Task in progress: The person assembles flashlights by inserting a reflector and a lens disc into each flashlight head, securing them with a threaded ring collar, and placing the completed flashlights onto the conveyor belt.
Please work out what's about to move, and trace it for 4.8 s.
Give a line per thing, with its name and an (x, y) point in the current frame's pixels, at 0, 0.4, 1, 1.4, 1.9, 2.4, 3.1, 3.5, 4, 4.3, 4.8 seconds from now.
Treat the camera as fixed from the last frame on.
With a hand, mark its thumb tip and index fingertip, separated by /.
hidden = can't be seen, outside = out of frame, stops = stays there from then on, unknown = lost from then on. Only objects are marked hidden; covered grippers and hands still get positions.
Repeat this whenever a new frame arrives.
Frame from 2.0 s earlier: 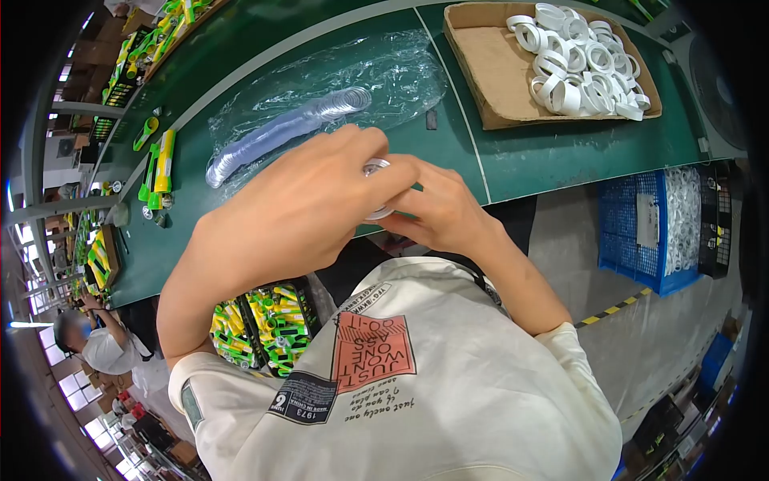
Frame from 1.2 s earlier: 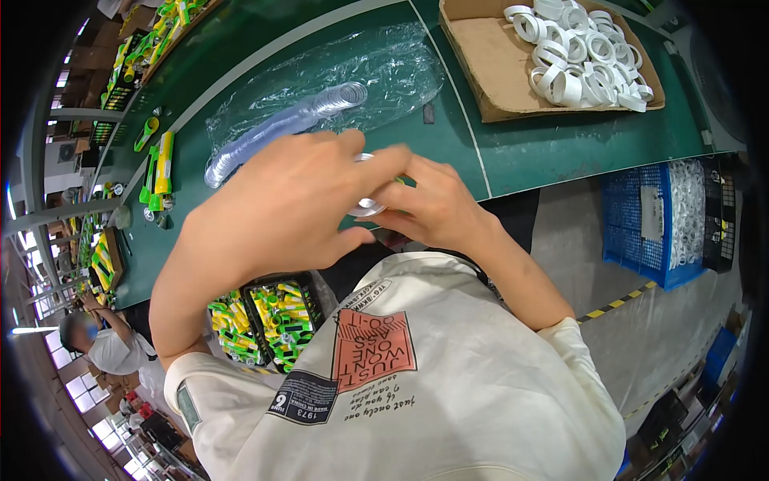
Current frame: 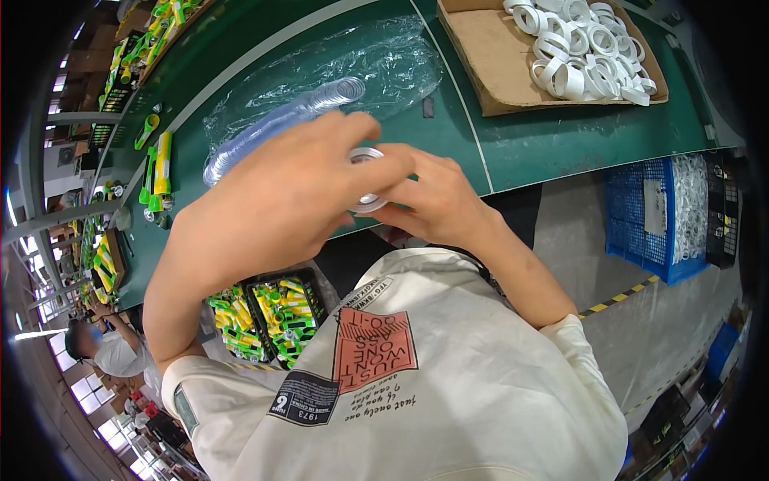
green and yellow flashlight: (379, 184) (385, 182) (388, 183) (389, 186) (390, 186) (390, 187) (357, 182) (362, 210) (305, 101) (291, 16) outside
white ring collar: (365, 180) (359, 185) (362, 189) (356, 186) (357, 185) (366, 184) (316, 159) (323, 161) (258, 64) (261, 14) outside
left hand: (358, 216)/(376, 164) (350, 218)/(379, 164) (346, 223)/(366, 163) (342, 212)/(382, 164) (343, 229)/(384, 167) (343, 217)/(361, 163) (327, 156)/(296, 156) (294, 128)/(317, 165) (257, 72)/(280, 72) (270, 3)/(278, 3) (214, 40)/(211, 36)
right hand: (373, 212)/(357, 188) (367, 209)/(356, 191) (360, 210)/(351, 192) (365, 208)/(353, 193) (363, 209)/(350, 187) (363, 206)/(348, 189) (344, 208)/(344, 167) (344, 263)/(330, 232) (383, 165)/(381, 142) (436, 134)/(439, 126) (435, 139)/(434, 134)

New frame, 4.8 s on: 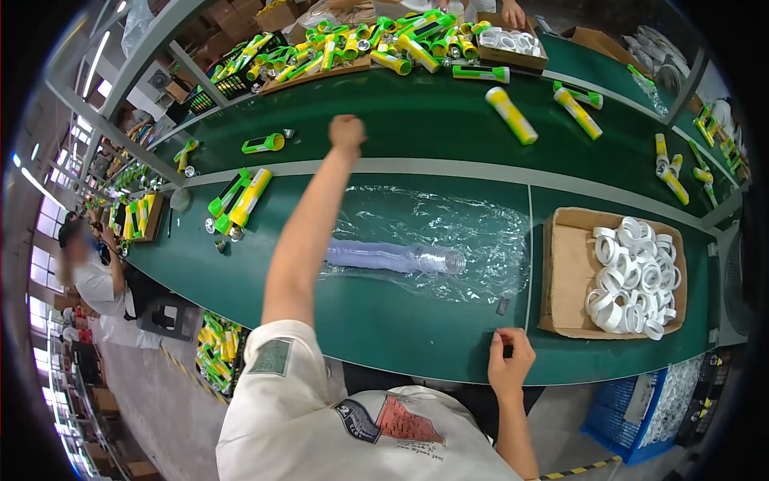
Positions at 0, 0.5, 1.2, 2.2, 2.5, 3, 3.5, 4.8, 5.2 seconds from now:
green and yellow flashlight: (263, 143) (268, 141) (368, 204) (474, 364) (474, 366) (480, 362) stops
silver reflector: (288, 133) (288, 133) (374, 180) (464, 361) (473, 352) stops
left hand: (357, 121)/(355, 114) (271, 147)/(277, 131) (355, 211)/(353, 168) (452, 380)/(459, 376) (458, 373)/(465, 374) (456, 377)/(470, 365) (455, 371)/(464, 364) (440, 372)/(468, 369) (435, 365)/(463, 368)
right hand: (499, 336)/(500, 333) (499, 331)/(501, 329) (473, 333)/(482, 319) (446, 366)/(477, 338) (444, 363)/(477, 338) (447, 365)/(480, 339) (453, 368)/(484, 365) (463, 367)/(475, 373) (461, 370)/(463, 378)

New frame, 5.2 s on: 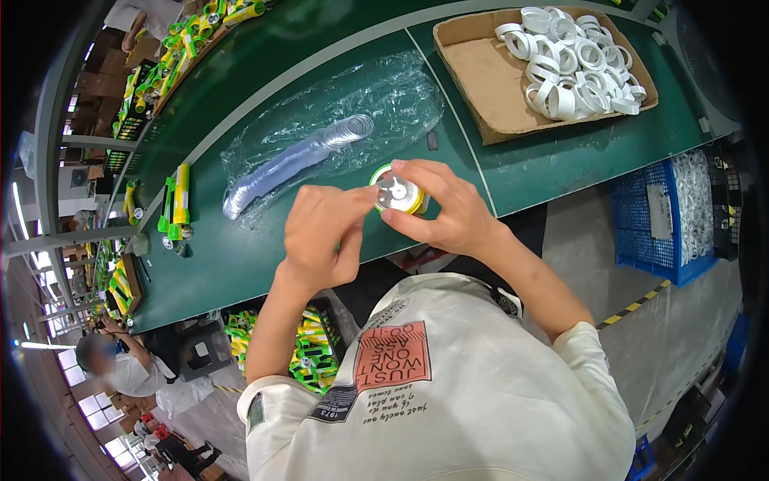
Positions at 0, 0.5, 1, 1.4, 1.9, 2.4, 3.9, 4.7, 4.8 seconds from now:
green and yellow flashlight: (402, 191) (409, 192) (407, 192) (407, 191) (405, 193) (406, 192) (415, 197) (423, 189) (423, 189)
clear lens disc: hidden hidden (346, 155) (397, 189) (402, 192) (401, 192) (401, 193) hidden hidden
white ring collar: hidden hidden hidden hidden hidden hidden (386, 133) (408, 189) (407, 189)
left hand: (353, 218)/(376, 202) (364, 145)/(365, 126) (323, 146)/(325, 147) (379, 174)/(378, 175) (387, 178)/(383, 171) (376, 161)/(384, 165) (401, 180)/(382, 151) (426, 247)/(411, 192) (428, 244)/(411, 190)
right hand: (395, 214)/(387, 216) (406, 213)/(400, 210) (402, 214)/(395, 211) (403, 217)/(394, 213) (402, 209)/(408, 188) (411, 209)/(398, 200) (408, 216)/(399, 212) (411, 218)/(407, 206) (408, 220)/(405, 206)

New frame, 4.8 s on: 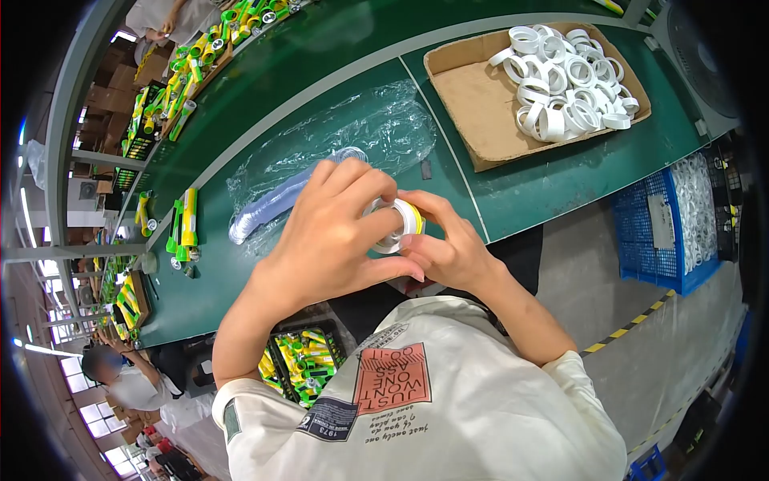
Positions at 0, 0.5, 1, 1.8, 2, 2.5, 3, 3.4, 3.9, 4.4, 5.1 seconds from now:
white ring collar: (392, 225) (399, 225) (399, 229) (399, 230) (398, 226) (396, 228) (406, 229) (404, 231) (401, 233) (401, 223) (410, 218)
left hand: (413, 275)/(395, 225) (404, 271)/(395, 218) (382, 254)/(408, 211) (375, 247)/(403, 214) (372, 248)/(409, 218) (370, 248)/(406, 219) (386, 255)/(385, 215) (385, 251)/(401, 220) (380, 250)/(395, 217) (398, 255)/(402, 213) (392, 249)/(385, 213)

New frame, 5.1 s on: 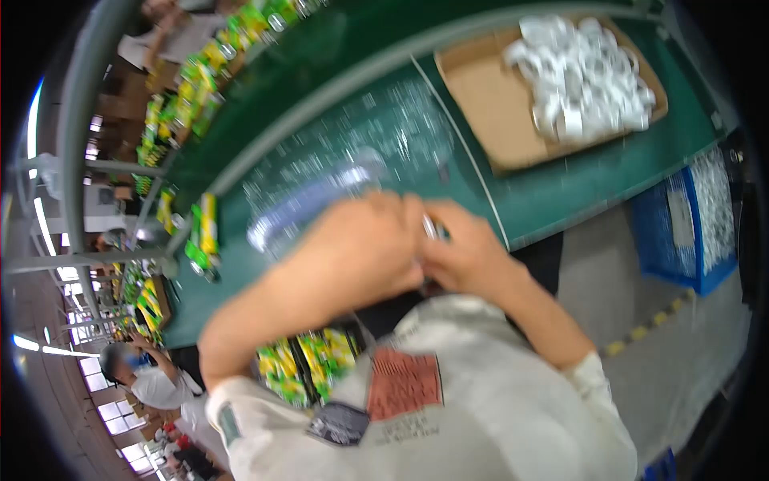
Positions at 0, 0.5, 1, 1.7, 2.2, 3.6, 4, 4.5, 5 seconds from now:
left hand: (410, 260)/(402, 223) (409, 268)/(398, 226) (399, 258)/(427, 215) (400, 264)/(388, 231) (393, 269)/(427, 217) (402, 265)/(426, 214) (384, 270)/(422, 218) (398, 267)/(439, 219) (395, 267)/(428, 218)

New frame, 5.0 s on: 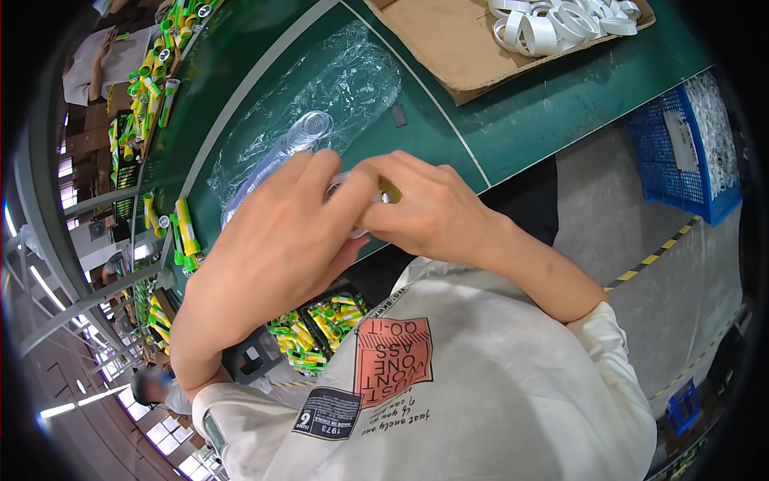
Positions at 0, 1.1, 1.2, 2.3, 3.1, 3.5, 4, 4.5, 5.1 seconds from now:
green and yellow flashlight: (380, 196) (350, 218) (360, 211) (443, 192) (267, 79) outside stops
silver reflector: hidden (301, 231) (271, 237) hidden hidden hidden hidden hidden hidden
clear lens disc: hidden (299, 232) (268, 237) hidden hidden hidden hidden hidden hidden
white ring collar: (348, 202) (313, 228) (297, 227) (410, 134) (233, 79) outside stops
green and yellow flashlight: hidden (154, 215) (154, 215) (154, 215) (154, 215) (154, 215) (154, 215) (153, 206) (146, 159)
left hand: (341, 244)/(362, 180) (326, 250)/(298, 190) (278, 243)/(268, 210) (315, 232)/(311, 219) (201, 95)/(219, 91) (180, 103)/(182, 115) (165, 210)/(161, 216) (157, 210)/(158, 213) (138, 189)/(140, 182)
right hand: (373, 217)/(351, 216) (341, 235)/(331, 191) (330, 237)/(316, 198) (350, 290)/(335, 266) (393, 160)/(392, 141) (412, 155)/(407, 153) (411, 149)/(412, 149) (412, 149)/(412, 150) (340, 166)/(330, 161)

